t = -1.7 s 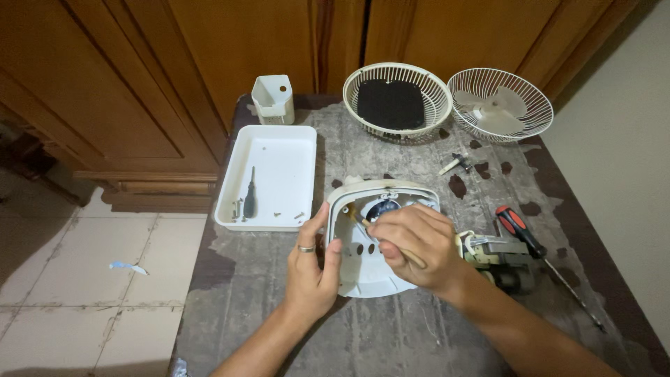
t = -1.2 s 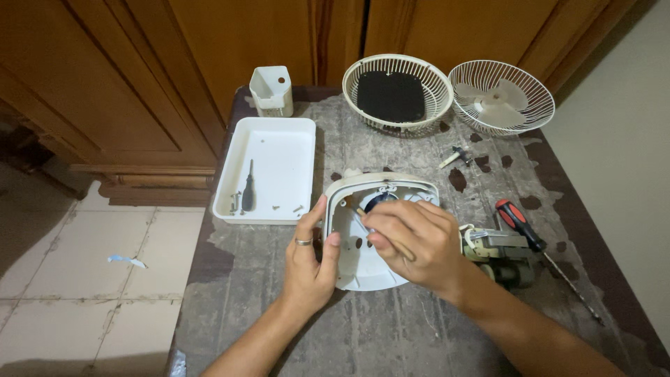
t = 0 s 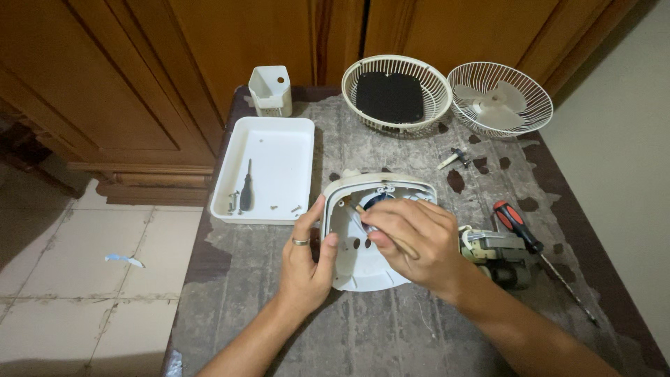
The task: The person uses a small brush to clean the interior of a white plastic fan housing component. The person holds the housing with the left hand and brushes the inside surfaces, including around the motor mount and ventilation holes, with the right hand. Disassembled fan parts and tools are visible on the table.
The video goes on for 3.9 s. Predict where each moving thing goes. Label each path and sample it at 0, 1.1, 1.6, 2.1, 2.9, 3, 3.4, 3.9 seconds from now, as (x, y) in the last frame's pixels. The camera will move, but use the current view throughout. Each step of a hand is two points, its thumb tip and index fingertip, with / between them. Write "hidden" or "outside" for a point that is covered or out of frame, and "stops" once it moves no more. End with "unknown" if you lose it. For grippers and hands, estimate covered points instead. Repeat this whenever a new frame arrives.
small wooden-handled brush: (379, 226) (370, 233) (386, 224) (380, 218) (365, 227) (379, 221) (373, 225) (380, 224)
right hand: (363, 232)/(365, 220) (359, 241)/(365, 230) (366, 231)/(371, 211) (380, 247)/(370, 231) (362, 245)/(357, 233) (368, 240)/(364, 228) (364, 240)/(361, 227) (365, 234)/(365, 222)

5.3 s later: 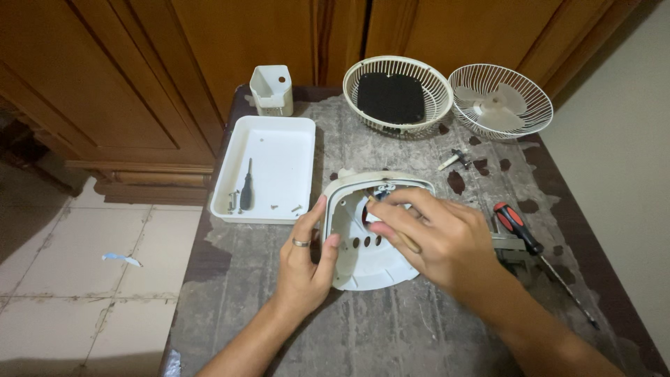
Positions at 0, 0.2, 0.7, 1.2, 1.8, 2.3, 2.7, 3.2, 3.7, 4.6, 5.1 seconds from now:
small wooden-handled brush: (389, 220) (389, 219) (363, 238) (378, 230) (371, 236) (371, 227) (370, 229) (377, 225) (372, 227) (363, 240) (375, 227)
right hand: (372, 232)/(374, 212) (374, 238)/(371, 216) (351, 258)/(348, 242) (372, 236)/(373, 218) (367, 238)/(367, 223) (362, 235)/(362, 215) (364, 233)/(360, 217) (373, 230)/(367, 216) (365, 231)/(357, 217) (362, 243)/(358, 236) (372, 229)/(368, 213)

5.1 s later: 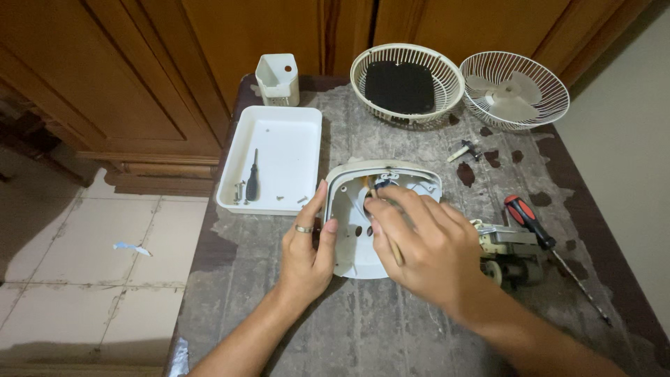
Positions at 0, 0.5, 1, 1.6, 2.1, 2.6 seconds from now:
right hand: (377, 220)/(374, 204) (354, 224)/(361, 204) (357, 227)/(359, 209) (358, 231)/(362, 214) (364, 226)/(362, 217) (363, 227)/(361, 215)

